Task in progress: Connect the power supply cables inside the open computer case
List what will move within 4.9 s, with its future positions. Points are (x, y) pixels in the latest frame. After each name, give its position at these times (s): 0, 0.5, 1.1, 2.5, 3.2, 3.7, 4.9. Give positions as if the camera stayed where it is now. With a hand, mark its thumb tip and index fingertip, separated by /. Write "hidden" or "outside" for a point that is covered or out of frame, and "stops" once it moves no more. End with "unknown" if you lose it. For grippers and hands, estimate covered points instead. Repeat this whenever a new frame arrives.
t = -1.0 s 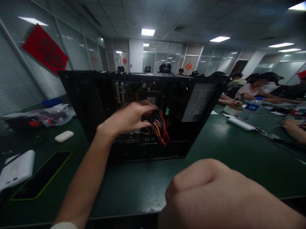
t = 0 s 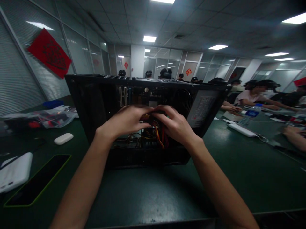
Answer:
multicolored power cable bundle: (159, 132) (158, 130) (150, 134) (147, 131) stops
left hand: (150, 125)/(158, 111) (152, 119)/(156, 116) (147, 127)/(149, 127) unknown
right hand: (161, 120)/(150, 115) (162, 121)/(157, 118) (156, 130)/(153, 131) (152, 130)/(151, 127) (151, 126)/(151, 124) (150, 127)/(151, 123) (155, 126)/(154, 126)

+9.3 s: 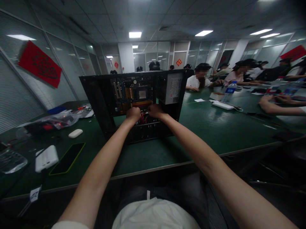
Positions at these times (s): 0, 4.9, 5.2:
black open computer case: (137, 107) (190, 102) (189, 100)
left hand: (141, 112)/(138, 113) (194, 117)/(192, 117) (184, 118)/(183, 119)
right hand: (148, 111)/(147, 112) (198, 110)/(195, 114) (191, 113)/(188, 117)

